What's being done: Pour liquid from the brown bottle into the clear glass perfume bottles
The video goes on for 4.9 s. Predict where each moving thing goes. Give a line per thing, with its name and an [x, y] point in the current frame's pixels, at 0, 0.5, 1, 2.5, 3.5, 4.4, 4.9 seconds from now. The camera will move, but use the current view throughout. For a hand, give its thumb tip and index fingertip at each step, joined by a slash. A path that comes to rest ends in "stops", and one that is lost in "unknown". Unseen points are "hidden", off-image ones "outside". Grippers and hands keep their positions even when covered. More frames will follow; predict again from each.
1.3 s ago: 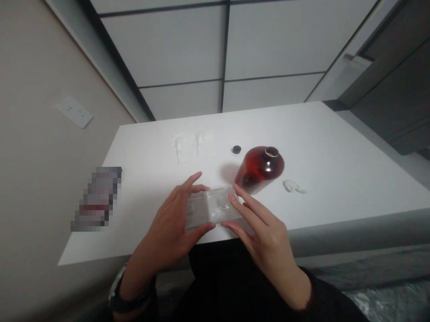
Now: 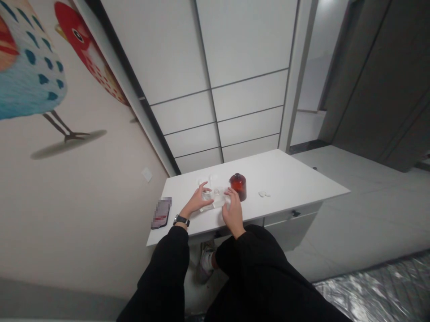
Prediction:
left hand: [213, 201]/[207, 183] [215, 197]/[210, 179] [216, 197]/[212, 179] [235, 169]/[235, 170] [234, 174]/[242, 173] [238, 173]/[233, 171] [208, 161]/[208, 157]
right hand: [225, 204]/[223, 191] [249, 184]/[243, 181] [247, 185]/[240, 180] [229, 177]/[234, 171] [230, 177]/[234, 173] [231, 177]/[237, 171] [232, 175]/[239, 171]

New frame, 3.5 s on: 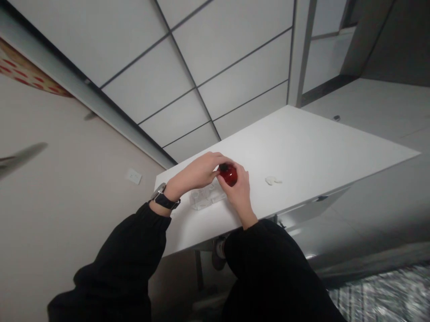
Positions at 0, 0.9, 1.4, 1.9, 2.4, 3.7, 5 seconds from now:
white spray pump with tube: hidden hidden hidden [190, 175] [179, 183] [192, 192] hidden
left hand: [224, 170]/[236, 164] [230, 166]/[224, 163] [188, 154]/[188, 147] [190, 172]/[187, 169] [183, 187]/[176, 179] [195, 196]/[187, 182] unknown
right hand: [220, 174]/[226, 165] [222, 173]/[230, 161] [222, 171]/[232, 160] [258, 162]/[250, 160] [265, 166]/[255, 165] [261, 163]/[255, 174] [203, 191]/[208, 204]

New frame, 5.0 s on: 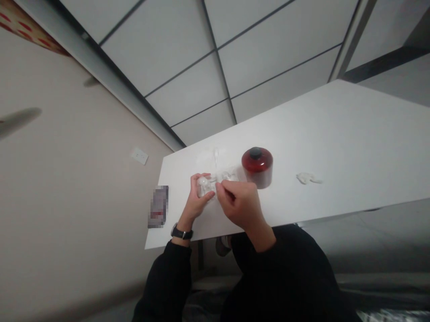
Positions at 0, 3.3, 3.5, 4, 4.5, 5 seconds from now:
right hand: [219, 185]/[224, 202] [222, 225]/[265, 251] [216, 200]/[233, 205] [220, 192]/[222, 192] [245, 186]/[252, 198] [222, 200]/[232, 166]

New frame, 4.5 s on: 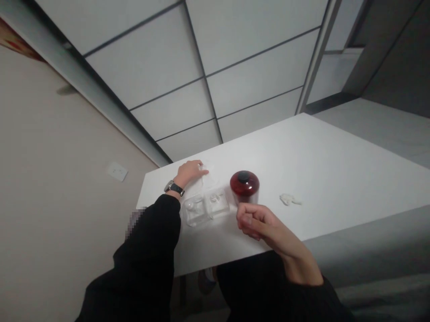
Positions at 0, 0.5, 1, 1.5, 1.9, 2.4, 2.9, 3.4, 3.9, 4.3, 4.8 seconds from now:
white spray pump with tube: [202, 170] [201, 178] [200, 184] [210, 192] [215, 195] [213, 196] [213, 196] [213, 195] [216, 197] [212, 197] [212, 198]
left hand: [209, 171]/[204, 166] [206, 184]/[200, 170] [208, 190]/[203, 179] [214, 198]/[215, 190] [214, 198]/[218, 180] [210, 204]/[220, 175] [213, 213]/[211, 180] [213, 213]/[203, 175] [211, 212]/[203, 174] [212, 211]/[202, 176] [215, 213]/[203, 177]
right hand: [238, 216]/[244, 227] [214, 231]/[222, 188] [207, 214]/[223, 186] [211, 211]/[215, 188] [215, 215]/[215, 189] [216, 213]/[214, 192] [214, 214]/[215, 194] [206, 213]/[214, 194] [204, 213]/[215, 192] [206, 214]/[215, 189] [210, 200]/[207, 198]

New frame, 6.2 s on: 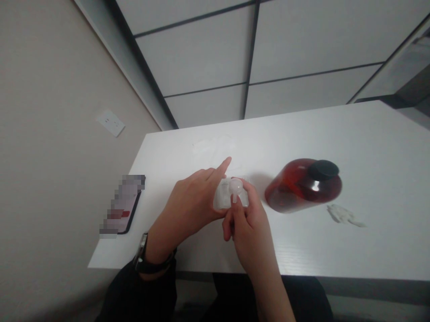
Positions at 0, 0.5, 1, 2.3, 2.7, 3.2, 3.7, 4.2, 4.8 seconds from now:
left hand: [230, 204]/[228, 160] [234, 223]/[230, 155] [212, 221]/[194, 171] [212, 217]/[198, 171] [209, 220]/[205, 179] [207, 216]/[207, 184] [207, 214]/[194, 193] [207, 216]/[201, 185] [207, 216]/[203, 179]
right hand: [233, 191]/[227, 182] [269, 239]/[251, 208] [357, 220]/[340, 213] unknown

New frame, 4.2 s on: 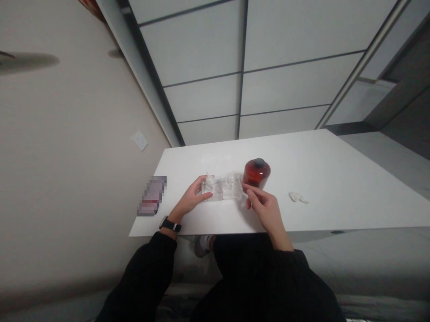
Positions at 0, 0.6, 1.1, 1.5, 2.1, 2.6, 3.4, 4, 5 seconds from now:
white spray pump with tube: [209, 180] [208, 179] [208, 178] [209, 178] [210, 178] [208, 180] [200, 168] [200, 166] [204, 157]
left hand: [213, 194]/[208, 179] [213, 194]/[210, 175] [213, 194]/[210, 176] [212, 194]/[207, 178] [212, 193]/[206, 178] [212, 194]/[205, 181] [205, 174]/[199, 160] [205, 170]/[198, 159] [209, 156]/[206, 153]
right hand: [246, 190]/[240, 186] [246, 190]/[241, 186] [246, 190]/[240, 186] [246, 190]/[240, 186] [246, 190]/[240, 185] [246, 190]/[241, 186] [247, 189]/[241, 186] [249, 190]/[241, 186] [254, 188]/[254, 205]

